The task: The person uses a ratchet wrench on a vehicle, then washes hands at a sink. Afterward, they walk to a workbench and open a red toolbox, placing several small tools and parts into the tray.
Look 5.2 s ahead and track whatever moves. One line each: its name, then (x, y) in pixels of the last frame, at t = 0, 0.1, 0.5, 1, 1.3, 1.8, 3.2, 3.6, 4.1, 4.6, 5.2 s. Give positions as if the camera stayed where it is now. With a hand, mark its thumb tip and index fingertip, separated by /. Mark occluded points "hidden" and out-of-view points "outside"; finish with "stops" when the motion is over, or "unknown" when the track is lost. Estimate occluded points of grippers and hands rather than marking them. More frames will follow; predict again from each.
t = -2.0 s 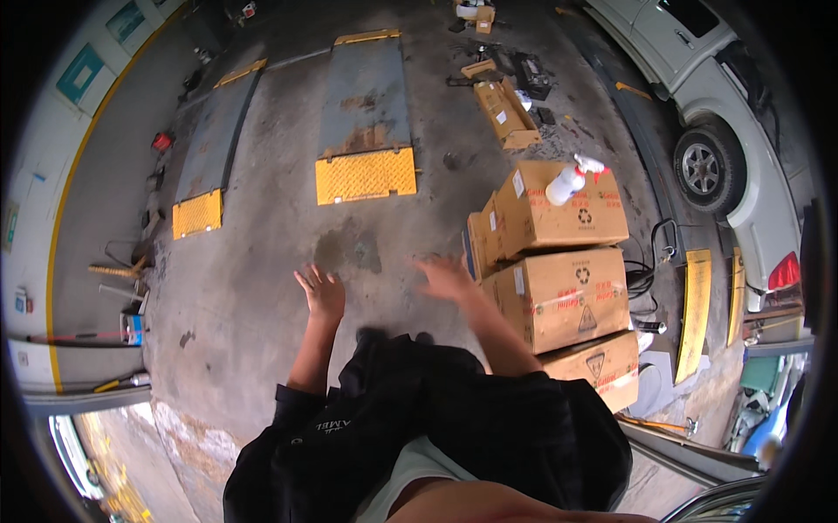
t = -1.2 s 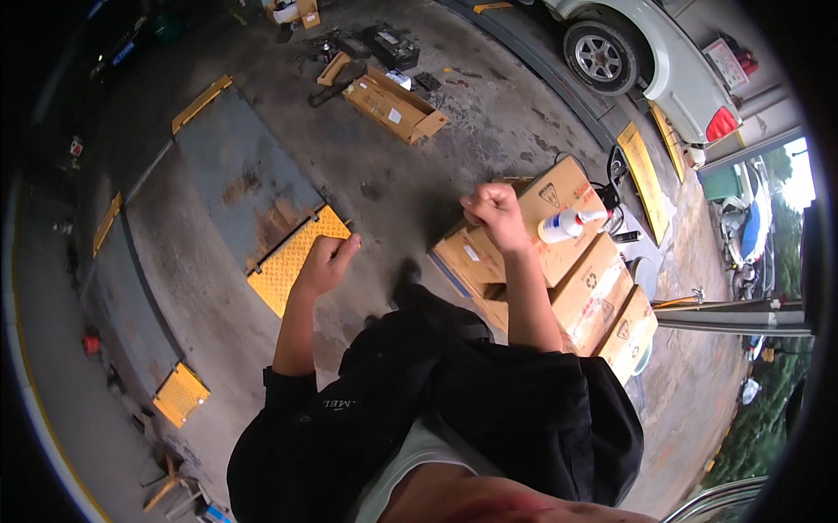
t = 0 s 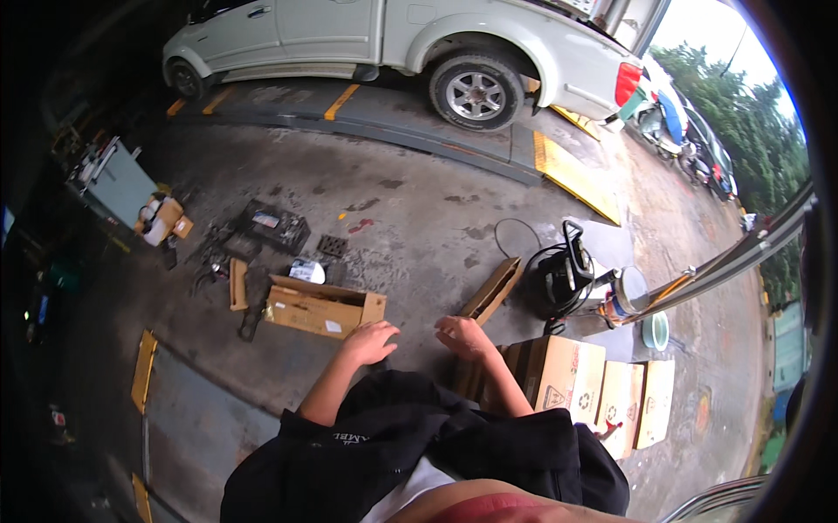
left hand: (395, 345)/(396, 331) (396, 322)/(400, 308) (378, 270)/(380, 258) (390, 210)/(392, 205) (405, 141)/(404, 132) (370, 144)/(366, 141) (234, 94)/(232, 105) (207, 112)/(205, 114) (192, 109)/(192, 111) (166, 106)/(166, 108) (149, 112)/(149, 113)
right hand: (441, 333)/(439, 326) (433, 311)/(432, 303) (429, 259)/(429, 245) (428, 183)/(422, 180) (451, 128)/(450, 124) (394, 128)/(391, 128) (235, 73)/(236, 75) (217, 88)/(215, 91) (194, 92)/(194, 95) (174, 92)/(174, 94) (153, 100)/(154, 101)

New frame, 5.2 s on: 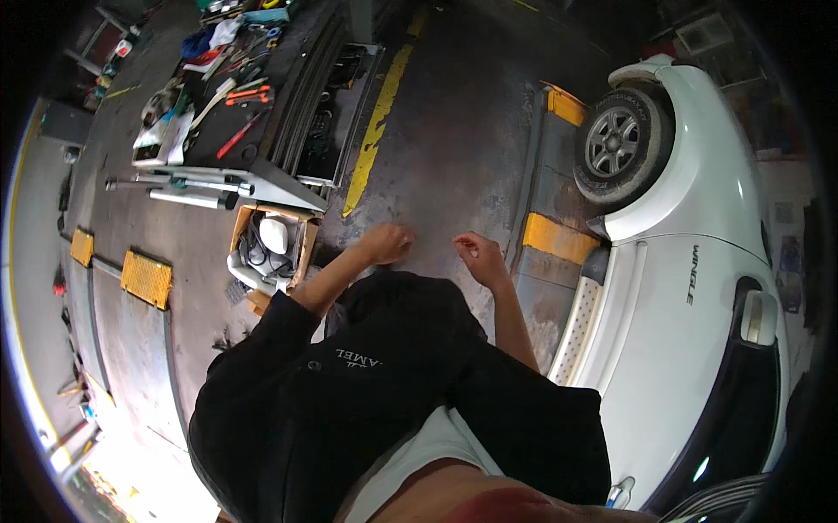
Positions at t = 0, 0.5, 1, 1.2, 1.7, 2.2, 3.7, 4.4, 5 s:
left hand: (407, 247)/(413, 238) (459, 154)/(462, 151) (501, 42)/(505, 47) (488, 42)/(479, 40) (516, 15)/(520, 17) outside/(556, 1) (615, 3)/(614, 4) (633, 8)/(633, 10) (634, 5)/(633, 5)
right hand: (458, 247)/(457, 243) (503, 156)/(501, 155) (531, 72)/(526, 72) (530, 47)/(525, 47) (553, 26)/(552, 28) (578, 6)/(576, 7) (634, 15)/(633, 16) (643, 19)/(643, 20) (642, 18)/(642, 20)

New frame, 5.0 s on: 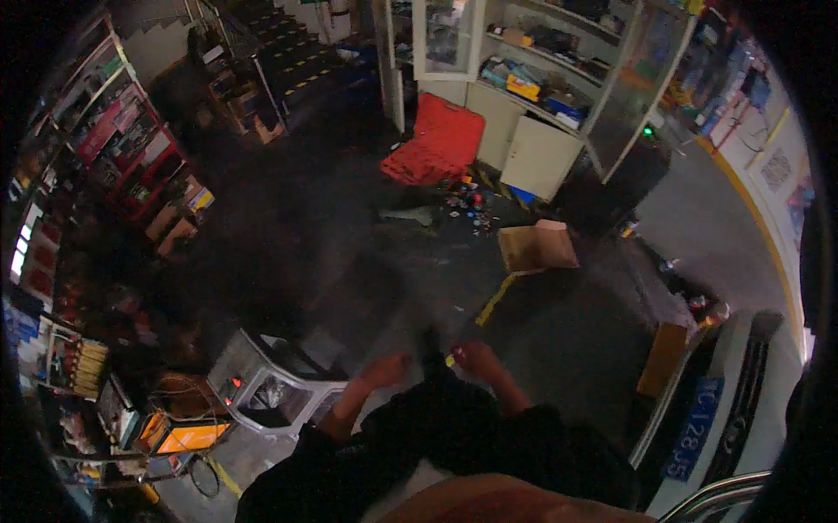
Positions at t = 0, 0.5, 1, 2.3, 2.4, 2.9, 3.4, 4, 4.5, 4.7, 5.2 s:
dark green folding stool: (409, 216) (409, 216) (409, 216) (410, 207) (411, 210) (392, 211) (374, 218) (376, 199) (387, 195) (391, 194) (399, 192)
left hand: (406, 367)/(403, 363) (354, 280)/(354, 274) (310, 210)/(313, 211) (342, 116)/(344, 117) (346, 112)/(348, 114) (356, 100)/(359, 102) (344, 103)/(346, 105) (358, 98)/(361, 101) (388, 98)/(391, 101) (405, 105)/(408, 107) (428, 143)/(434, 139)
right hand: (454, 355)/(456, 353) (405, 249)/(403, 249) (385, 235)/(387, 234) (372, 208)/(378, 218) (373, 209)/(378, 216) (348, 198)/(347, 205) (329, 198)/(328, 205) (364, 149)/(368, 157) (408, 118)/(412, 120) (430, 123)/(433, 125) (446, 158)/(453, 157)

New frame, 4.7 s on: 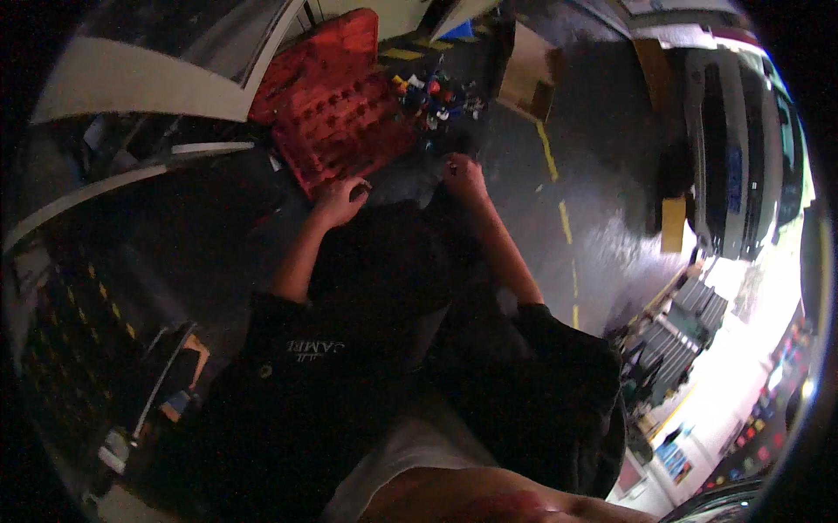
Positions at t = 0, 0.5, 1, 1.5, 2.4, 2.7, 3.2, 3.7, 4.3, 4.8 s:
dark green folding stool: (436, 232) (419, 211) stops
green plastic adapter with metal fitting: hidden (397, 119) (397, 119) (397, 119) (397, 119) (397, 118) (398, 117) (398, 114) (394, 145) (393, 147)
left hand: (365, 194)/(365, 185) (396, 152)/(393, 137) (379, 141)/(376, 124) (372, 149)/(366, 136) (404, 187)/(404, 176) (403, 185)/(401, 174) (401, 184)/(401, 175) (384, 156)/(379, 144) (377, 154)/(371, 146) (391, 156)/(376, 142)
right hand: (442, 166)/(444, 160) (432, 134)/(431, 121) (403, 124)/(399, 116) (415, 129)/(413, 120) (396, 124)/(404, 118) (396, 123)/(400, 113) (395, 121)/(399, 111) (399, 116)/(400, 100) (407, 137)/(402, 128) (406, 139)/(401, 130)

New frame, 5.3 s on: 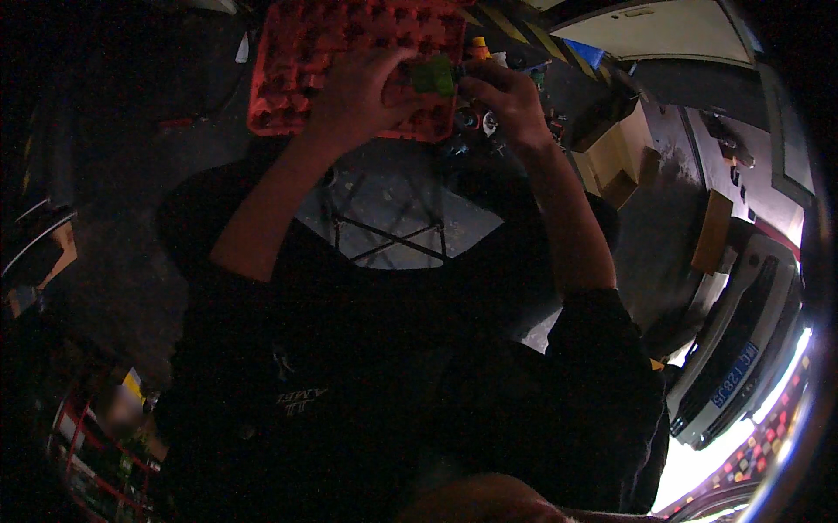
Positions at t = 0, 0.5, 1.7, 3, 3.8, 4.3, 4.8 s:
green plastic adapter with metal fitting: (433, 75) (430, 77) (432, 83) (419, 87) (420, 85) (422, 88) (423, 95)
left hand: (421, 101)/(412, 53) (427, 105)/(412, 54) (425, 103)/(420, 62) (422, 105)/(424, 67) (423, 100)/(423, 64) (424, 103)/(425, 66) (429, 110)/(432, 72)
right hand: (467, 80)/(460, 71) (465, 81)/(456, 69) (466, 85)/(444, 77) (447, 89)/(433, 78) stops

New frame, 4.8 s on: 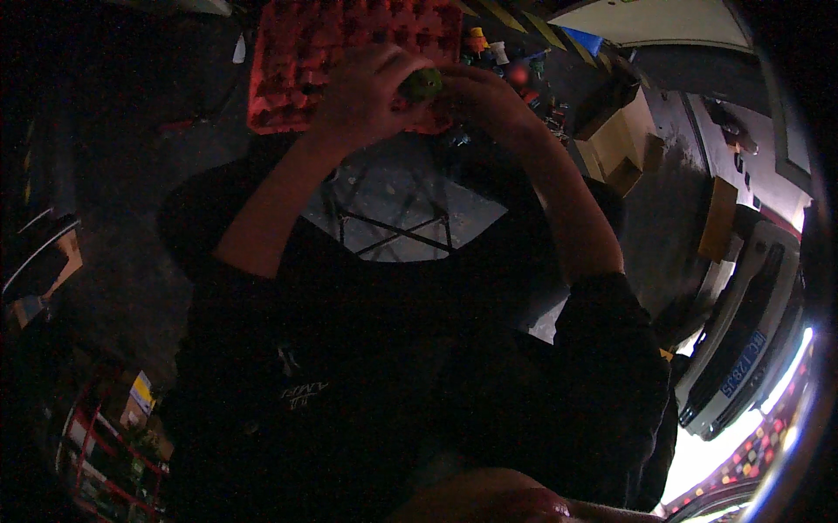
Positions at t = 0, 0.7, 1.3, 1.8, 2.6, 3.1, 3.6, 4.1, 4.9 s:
green plastic adapter with metal fitting: (422, 85) (426, 80) (430, 70) (433, 64) (430, 69) (432, 76) (377, 61) (282, 62) (291, 29)
left hand: (428, 101)/(429, 63) (425, 97)/(432, 58) (427, 91)/(431, 50) (416, 71)/(408, 40) (429, 97)/(417, 46) (427, 102)/(421, 53) (378, 85)/(374, 42) (289, 72)/(284, 47) (290, 38)/(287, 11)
right hand: (450, 80)/(430, 73) (448, 76)/(437, 65) (451, 73)/(444, 61) (459, 69)/(452, 52) (459, 76)/(453, 53) (459, 81)/(453, 56) (455, 88)/(445, 64) (427, 125)/(418, 104) (437, 98)/(426, 80)

